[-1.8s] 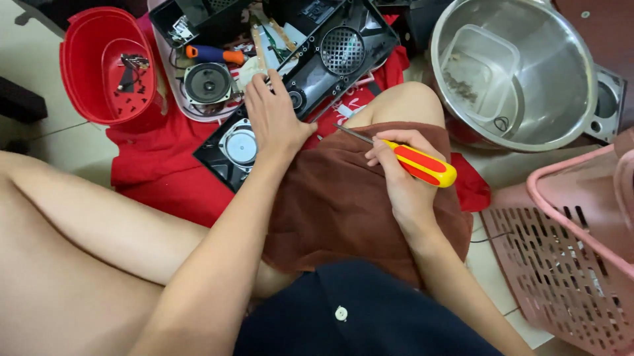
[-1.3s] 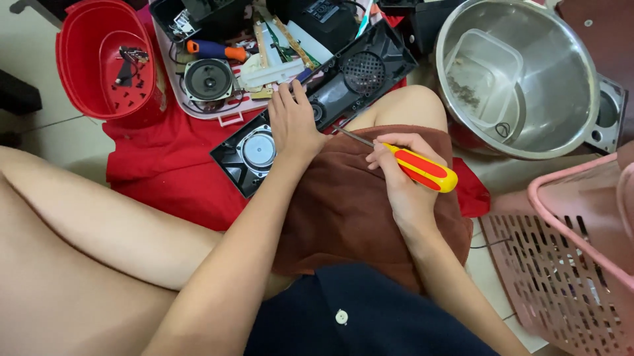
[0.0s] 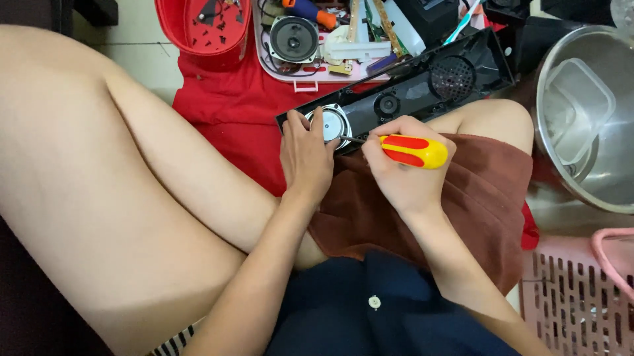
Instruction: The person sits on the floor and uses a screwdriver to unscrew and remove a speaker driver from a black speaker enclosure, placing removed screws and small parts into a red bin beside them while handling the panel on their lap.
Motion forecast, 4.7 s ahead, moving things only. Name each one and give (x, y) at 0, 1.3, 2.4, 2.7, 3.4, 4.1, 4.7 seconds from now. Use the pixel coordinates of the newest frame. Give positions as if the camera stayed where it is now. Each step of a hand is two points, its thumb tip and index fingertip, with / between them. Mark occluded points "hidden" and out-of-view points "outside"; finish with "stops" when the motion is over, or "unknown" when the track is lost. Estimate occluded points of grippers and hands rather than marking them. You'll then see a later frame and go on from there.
yellow and red screwdriver: (400, 148) (376, 155) (372, 131) (372, 132) (371, 133) (371, 141) (379, 134)
black speaker panel with silver driver: (394, 103) (387, 99) (389, 94) (388, 92) (386, 89) (381, 96) (383, 102)
left hand: (334, 142)/(317, 110) (337, 140)/(318, 116) (336, 141)/(317, 113) (336, 142)/(317, 113) (335, 142)/(317, 113) (360, 151)/(369, 129) (371, 146)/(374, 126)
right hand: (373, 140)/(370, 135) (352, 143)/(352, 138) (353, 137)/(369, 125) (362, 145)/(369, 128) (382, 144)/(364, 133) (360, 159)/(366, 127) (370, 147)/(396, 133)

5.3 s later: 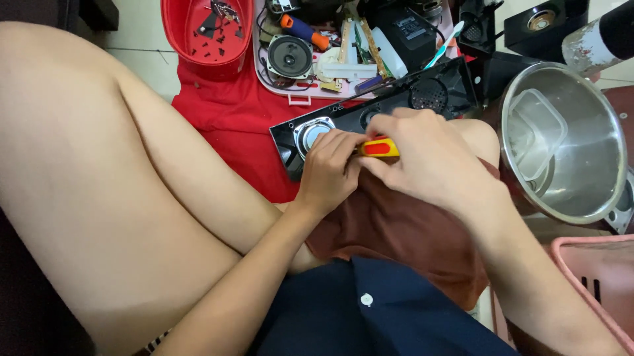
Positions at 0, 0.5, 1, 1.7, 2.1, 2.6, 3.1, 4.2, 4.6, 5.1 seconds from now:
left hand: (360, 156)/(364, 141) (362, 153)/(360, 137) (363, 150)/(356, 146) (372, 149)/(365, 135) (373, 146)/(360, 137) (363, 151)/(361, 135) (363, 154)/(363, 135) (371, 153)/(365, 137) (368, 155)/(367, 137) (372, 152)/(367, 136)
right hand: (375, 158)/(377, 143) (379, 154)/(388, 141) (361, 138)/(404, 155) (362, 148)/(378, 137) (373, 148)/(395, 140) (355, 140)/(391, 132) (373, 160)/(373, 128) (374, 137)/(406, 130) (384, 159)/(369, 139) (390, 154)/(380, 134)

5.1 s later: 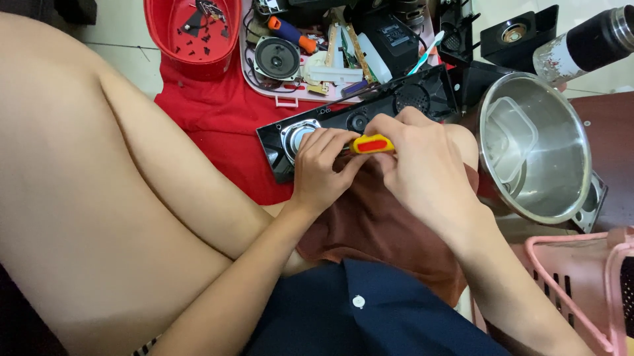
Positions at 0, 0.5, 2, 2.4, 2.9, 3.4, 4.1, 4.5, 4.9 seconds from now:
yellow and red screwdriver: (369, 145) (367, 147) (433, 155) (436, 155) (439, 155) (443, 158) (407, 167) (359, 172) (360, 164)
left hand: (364, 154)/(359, 138) (361, 157)/(359, 138) (324, 158)/(325, 150) (326, 156)/(325, 151) (328, 149)/(331, 147) (233, 44)/(236, 40) (283, 202)/(276, 191) (284, 208)/(285, 184) (281, 217)/(287, 185)
right hand: (382, 156)/(373, 136) (371, 156)/(371, 143) (470, 147)/(472, 147) (470, 147)/(472, 148) (472, 147)/(472, 149) (475, 149)/(476, 152) (428, 155)/(434, 153) (353, 165)/(366, 159) (360, 156)/(372, 153)

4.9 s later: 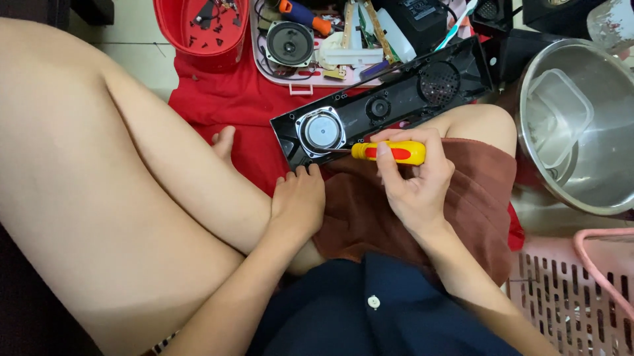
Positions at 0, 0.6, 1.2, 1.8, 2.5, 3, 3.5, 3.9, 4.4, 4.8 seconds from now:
yellow and red screwdriver: (378, 151) (370, 186) (367, 168) (365, 166) (358, 162) (349, 167) (328, 147) (308, 157) stops
black speaker panel with silver driver: (381, 106) (383, 105) (379, 105) (380, 105) (381, 106) (381, 104) (377, 105) (369, 103) (368, 105) (364, 105)
left hand: (302, 208)/(307, 175) (302, 205)/(306, 178) (301, 206)/(306, 179) (301, 208)/(307, 179) (303, 206)/(307, 179) (305, 202)/(308, 179) (309, 181)/(305, 177) (301, 174)/(297, 143) (317, 171)/(309, 120) (309, 169)/(306, 119)
right hand: (377, 143)/(391, 138) (368, 173)/(382, 174) (368, 159)/(384, 157) (366, 156)/(380, 155) (355, 151)/(372, 152) (337, 160)/(352, 156) (316, 153)/(343, 152) (310, 167)/(309, 139) (323, 168)/(292, 158) (313, 177)/(306, 166)

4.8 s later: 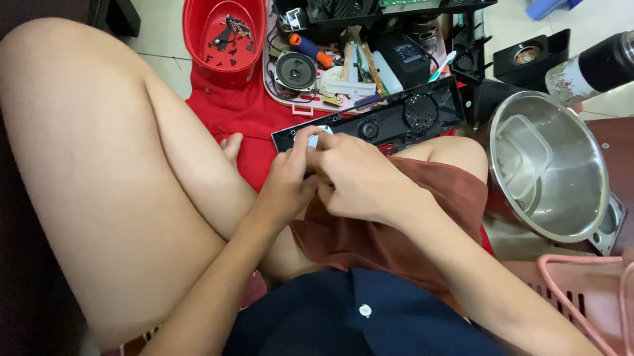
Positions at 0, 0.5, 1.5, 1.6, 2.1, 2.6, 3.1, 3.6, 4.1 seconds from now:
yellow and red screwdriver: (317, 169) (315, 170) (328, 164) (329, 166) (331, 166) (348, 166) (332, 175) (337, 171) (325, 172)
left hand: (319, 179)/(323, 133) (319, 170)/(314, 143) (324, 169)/(317, 147) (328, 167)/(317, 148) (336, 174)/(328, 139) (341, 171)/(330, 158) (334, 178)/(329, 168) (333, 168)/(330, 167) (329, 178)/(329, 166)
right hand: (324, 185)/(318, 175) (308, 176)/(316, 151) (318, 173)/(334, 158) (316, 170)/(337, 160) (341, 175)/(326, 160) (330, 166)/(343, 159) (335, 182)/(331, 159) (323, 176)/(342, 164) (328, 183)/(331, 161)

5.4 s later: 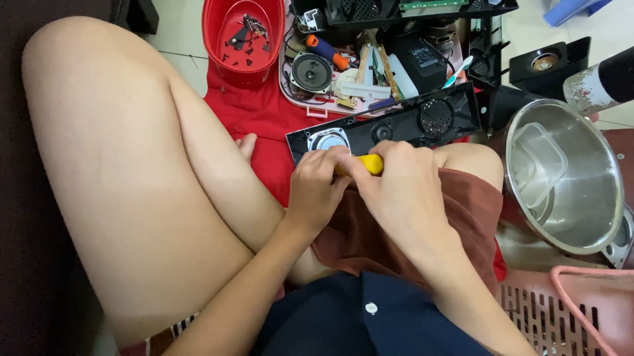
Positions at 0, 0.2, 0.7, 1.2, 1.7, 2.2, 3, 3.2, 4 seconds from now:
right hand: (343, 159)/(371, 163) (346, 170)/(366, 169) (350, 155)/(384, 172) (376, 186)/(344, 168) (360, 162)/(371, 165) (345, 165)/(380, 174) (352, 166)/(383, 186) (354, 179)/(373, 175) (358, 181)/(361, 162)

